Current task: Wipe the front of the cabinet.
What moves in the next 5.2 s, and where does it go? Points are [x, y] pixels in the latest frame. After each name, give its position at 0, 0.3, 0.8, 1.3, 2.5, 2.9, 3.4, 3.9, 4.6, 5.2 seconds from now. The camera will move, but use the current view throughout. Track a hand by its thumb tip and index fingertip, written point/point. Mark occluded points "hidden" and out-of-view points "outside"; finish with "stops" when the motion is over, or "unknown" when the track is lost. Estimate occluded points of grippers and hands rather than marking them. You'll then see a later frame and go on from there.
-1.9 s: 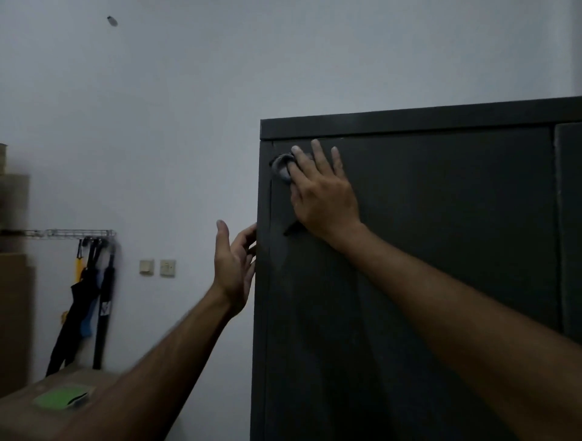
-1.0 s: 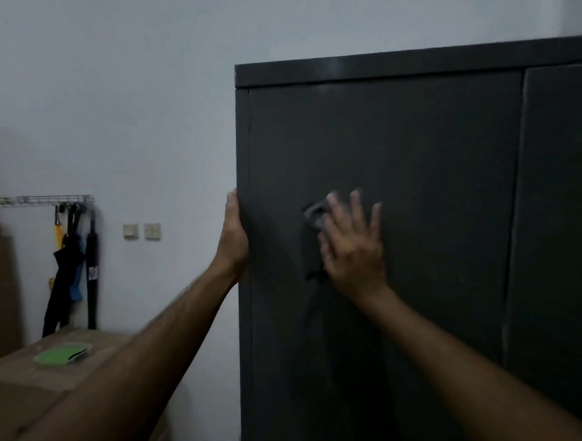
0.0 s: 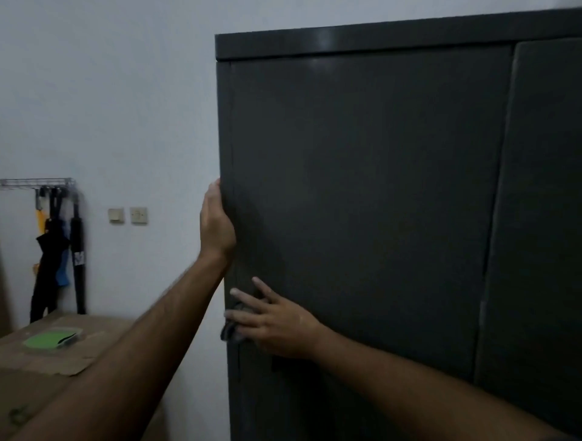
gray and green rag: [238, 327] [354, 262] [460, 255] [493, 251] [363, 179] [258, 244] [224, 272] [215, 199] [208, 89] [227, 75]
left hand: [214, 186]/[230, 179] [262, 204]/[225, 191] [264, 206]/[224, 191] [272, 211]/[227, 194] [234, 207]/[225, 194] [202, 203]/[229, 199] [195, 209]/[228, 205] [170, 165]/[218, 182] [183, 134]/[229, 147] [191, 136]/[232, 146]
right hand: [257, 337]/[236, 325] [373, 266]/[359, 255] [460, 267]/[466, 248] [489, 262]/[501, 247] [358, 197]/[367, 172] [274, 256]/[265, 240] [245, 293]/[231, 271] [231, 208]/[225, 198] [229, 109]/[225, 99] [246, 95]/[244, 80]

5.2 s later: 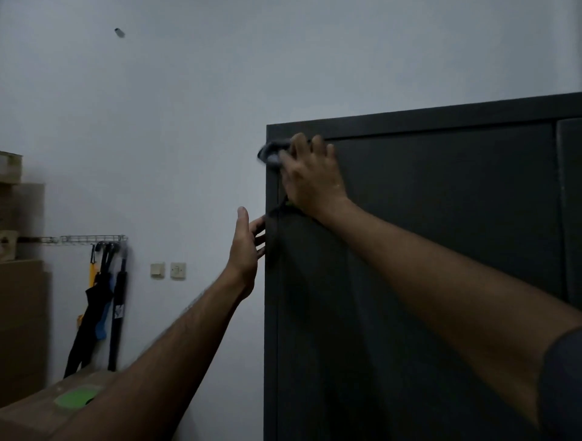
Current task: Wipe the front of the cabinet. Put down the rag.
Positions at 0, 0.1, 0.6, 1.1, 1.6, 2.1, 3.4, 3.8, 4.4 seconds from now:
gray and green rag: [276, 156] [287, 183] [512, 148] [547, 161] [480, 259] [396, 395] [150, 427] [101, 395] [84, 366]
left hand: [243, 209]/[277, 215] [266, 213]/[286, 218] [310, 236]/[267, 214] [313, 236]/[267, 216] [315, 244]/[274, 222] [407, 361]/[384, 327] [132, 393]/[135, 375] [88, 399]/[96, 374] [69, 365]/[74, 360]
right hand: [292, 172]/[291, 159] [303, 199]/[300, 180] [510, 165]/[524, 159] [532, 182]/[546, 180] [487, 280]/[490, 259] [406, 328]/[400, 320] [170, 403]/[195, 375] [112, 392]/[124, 372] [96, 361]/[104, 360]

